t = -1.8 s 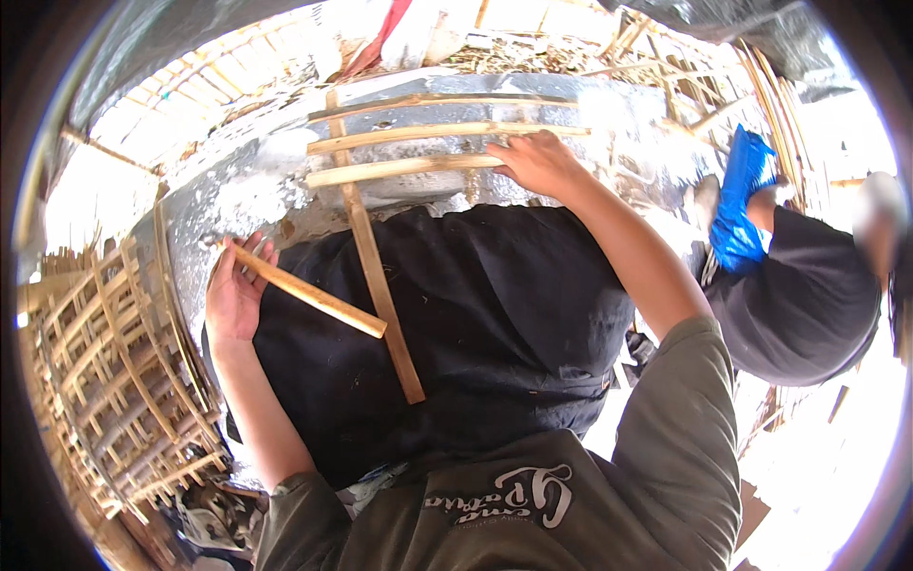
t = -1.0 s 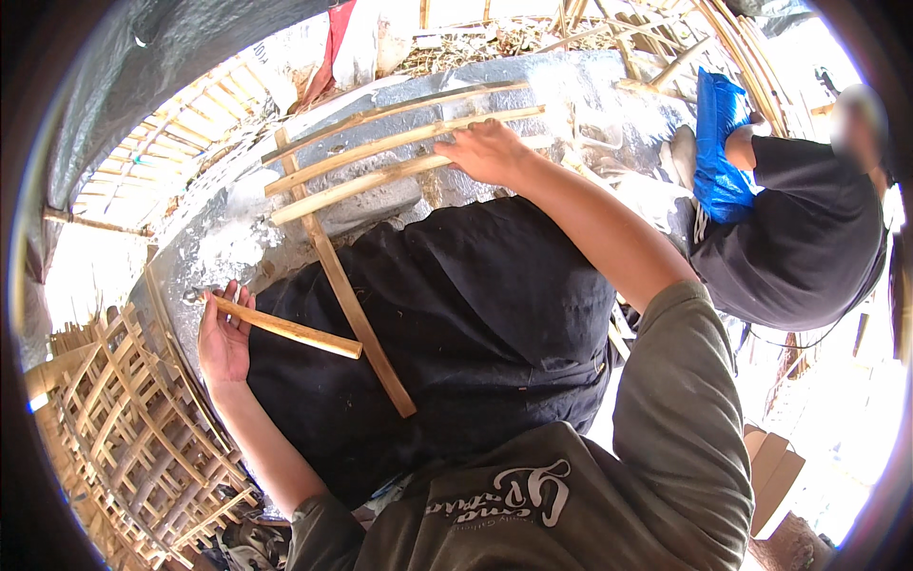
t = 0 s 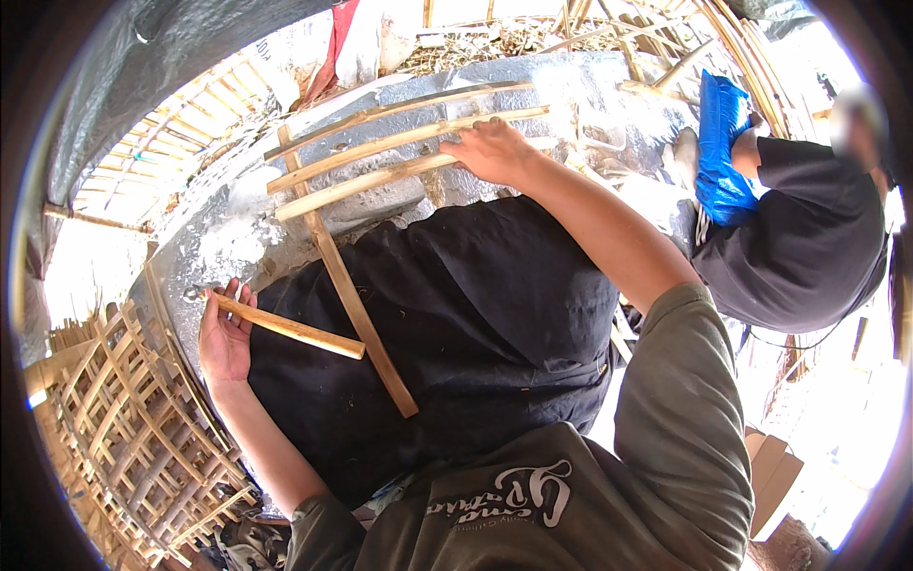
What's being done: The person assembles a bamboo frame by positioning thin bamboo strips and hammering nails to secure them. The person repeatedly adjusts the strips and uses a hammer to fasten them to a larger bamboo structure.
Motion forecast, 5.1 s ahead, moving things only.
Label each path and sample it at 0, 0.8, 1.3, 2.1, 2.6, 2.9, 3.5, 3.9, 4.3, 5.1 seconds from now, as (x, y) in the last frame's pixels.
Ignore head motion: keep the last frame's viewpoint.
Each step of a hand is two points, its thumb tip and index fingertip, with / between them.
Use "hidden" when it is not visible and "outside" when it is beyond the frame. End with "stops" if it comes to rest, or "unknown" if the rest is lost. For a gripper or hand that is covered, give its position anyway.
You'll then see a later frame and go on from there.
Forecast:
pale bamboo strip: (415, 166) (415, 164) (416, 164) (416, 164) (422, 131) (606, 80) (641, 223) stops
right hand: (456, 158)/(454, 149) (458, 160)/(454, 148) (461, 153)/(451, 145) (459, 158)/(456, 149) (475, 123)/(466, 106) (638, 144)/(650, 134) (610, 296)/(618, 284) (604, 271)/(616, 257) (606, 260)/(614, 254) (604, 261)/(609, 256)

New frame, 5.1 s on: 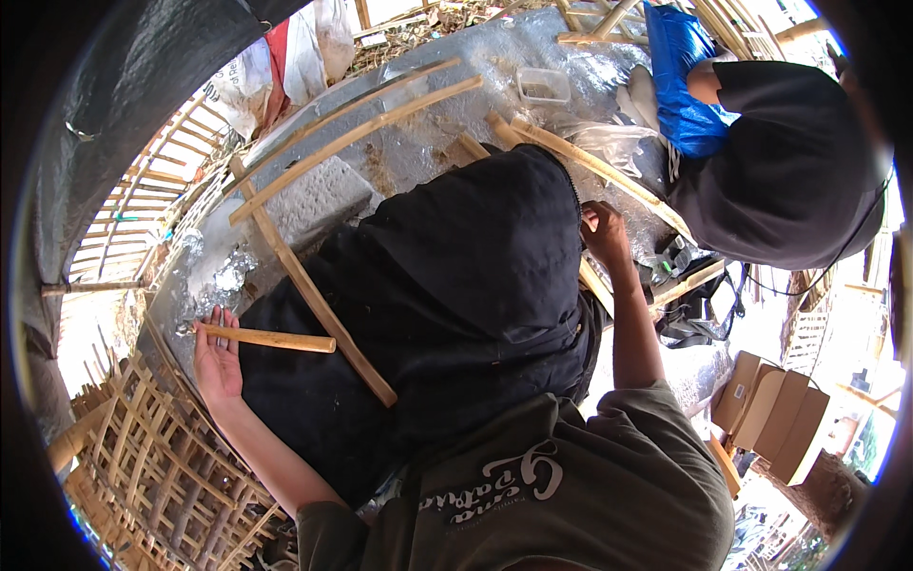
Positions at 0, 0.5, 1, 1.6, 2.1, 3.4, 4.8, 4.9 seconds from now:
pale bamboo strip: hidden hidden hidden hidden (599, 263) (564, 46) (201, 71) (232, 110)
right hand: (575, 218)/(580, 212) (588, 212)/(589, 205) (585, 267)/(593, 251) (598, 296)/(607, 276) (615, 282)/(623, 275) (615, 181)/(587, 169) (244, 90)/(240, 101) (284, 114)/(285, 111)

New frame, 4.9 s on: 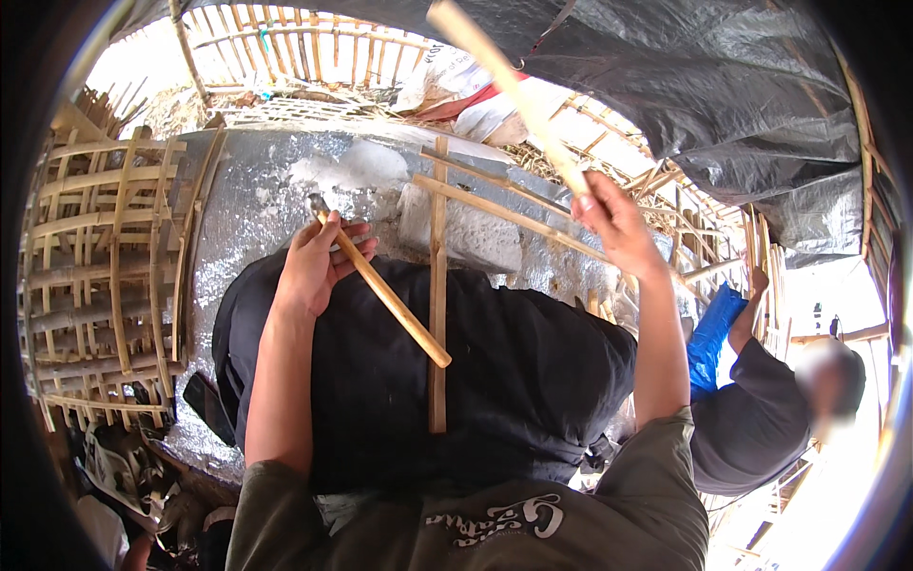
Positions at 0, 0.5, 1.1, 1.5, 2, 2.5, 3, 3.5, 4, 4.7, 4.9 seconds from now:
wooden-handled hammer: (377, 283) (375, 282) (377, 285) (376, 286) (377, 285) (377, 285) (380, 286) (373, 285) (375, 286) (380, 241) (348, 202)
pale bamboo strip: (549, 143) (506, 241) (504, 236) (504, 235) (551, 180) (677, 138) (528, 212) (608, 130) (500, 238) stops
left hand: (333, 213)/(348, 222) (332, 211)/(347, 221) (329, 210)/(341, 220) (328, 212)/(340, 217) (331, 210)/(343, 217) (330, 209)/(343, 220) (334, 209)/(347, 217) (332, 207)/(344, 219) (331, 210)/(344, 219) (340, 177)/(345, 184) (317, 151)/(322, 156)
right hand: (579, 196)/(570, 188) (522, 253)/(521, 233) (519, 248)/(514, 226) (518, 249)/(514, 229) (545, 201)/(552, 191) (703, 68)/(700, 80) (519, 205)/(522, 215) (602, 139)/(592, 117) (517, 249)/(516, 231) (515, 257)/(498, 232) (512, 256)/(495, 233)

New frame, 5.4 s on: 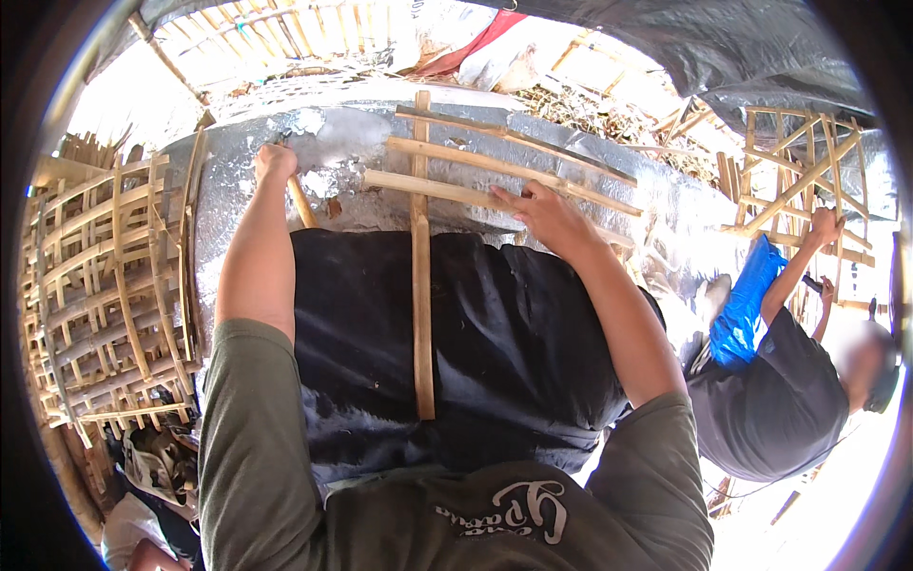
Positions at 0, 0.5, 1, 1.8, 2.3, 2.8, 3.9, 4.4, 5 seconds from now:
wooden-handled hammer: (297, 193) (302, 206) (288, 169) stops
left hand: (288, 146)/(281, 156) (289, 162)/(277, 162) (407, 162)/(376, 186) (400, 177)/(379, 194) (399, 173)/(378, 188) (400, 174)/(383, 189) (396, 175)/(390, 179) stops
right hand: (517, 214)/(493, 191) (522, 212)/(496, 191) (521, 212)/(497, 188) (537, 188)/(538, 171) (622, 222)/(629, 237) (614, 227)/(616, 243) stops

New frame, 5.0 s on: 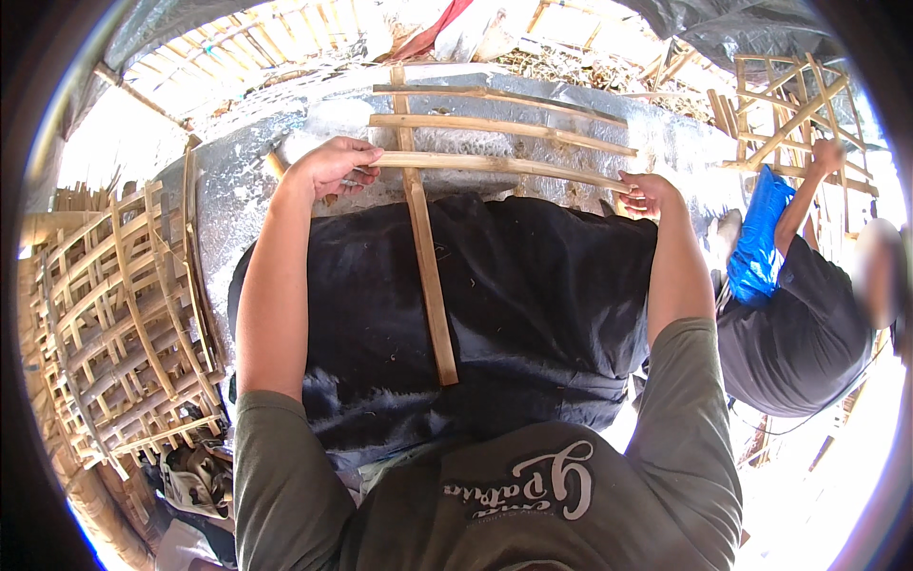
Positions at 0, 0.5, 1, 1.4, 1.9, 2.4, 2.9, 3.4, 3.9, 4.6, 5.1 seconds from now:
left hand: (384, 152)/(381, 159) (385, 152)/(382, 158) (382, 153)/(378, 161) (382, 152)/(377, 159) (387, 154)/(384, 158) (371, 133)/(377, 152) (342, 117)/(362, 140) (347, 114)/(363, 140) (398, 153)/(390, 162) (394, 155)/(386, 163) (394, 158)/(382, 170)
right hand: (618, 175)/(624, 188) (618, 178)/(625, 187) (637, 160)/(632, 179) (660, 156)/(643, 172) (636, 162)/(629, 181) (621, 171)/(622, 180) (624, 171)/(624, 178) (625, 171)/(625, 179) (624, 173)/(624, 182) (643, 161)/(634, 179) (661, 156)/(643, 171)

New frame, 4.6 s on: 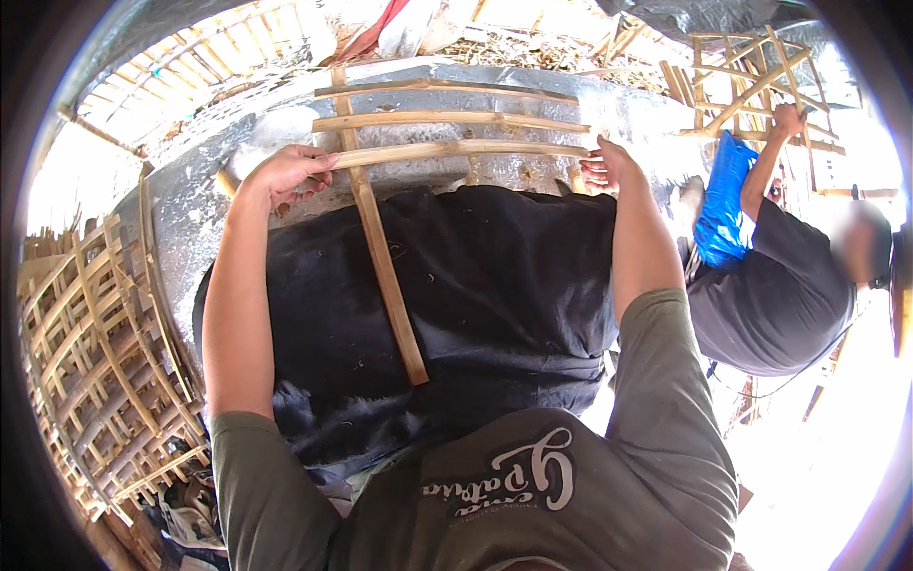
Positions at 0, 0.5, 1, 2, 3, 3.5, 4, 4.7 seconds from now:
left hand: (340, 159)/(334, 167) (341, 161)/(330, 175) (343, 160)/(333, 175) (328, 162)/(319, 174) (319, 168)/(310, 181) stops
right hand: (597, 137)/(588, 156) (615, 130)/(597, 147) (638, 119)/(620, 136) (640, 196)/(643, 194) (607, 159)/(609, 154) (608, 157)/(609, 155) (606, 151)/(608, 150) (626, 146)/(626, 139)

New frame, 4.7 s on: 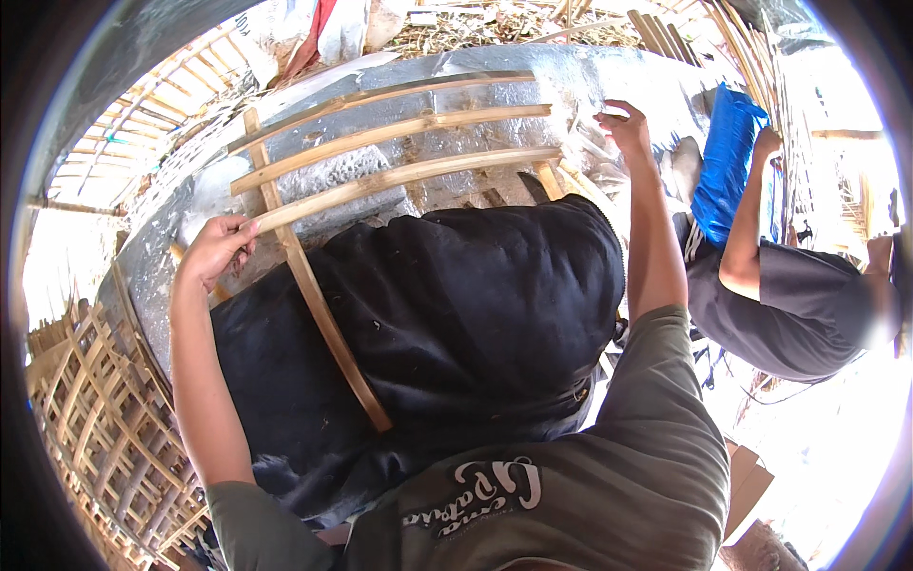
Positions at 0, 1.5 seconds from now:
left hand: (256, 222)/(254, 237) (277, 210)/(271, 227)
right hand: (602, 116)/(601, 107) (300, 168)/(303, 158)

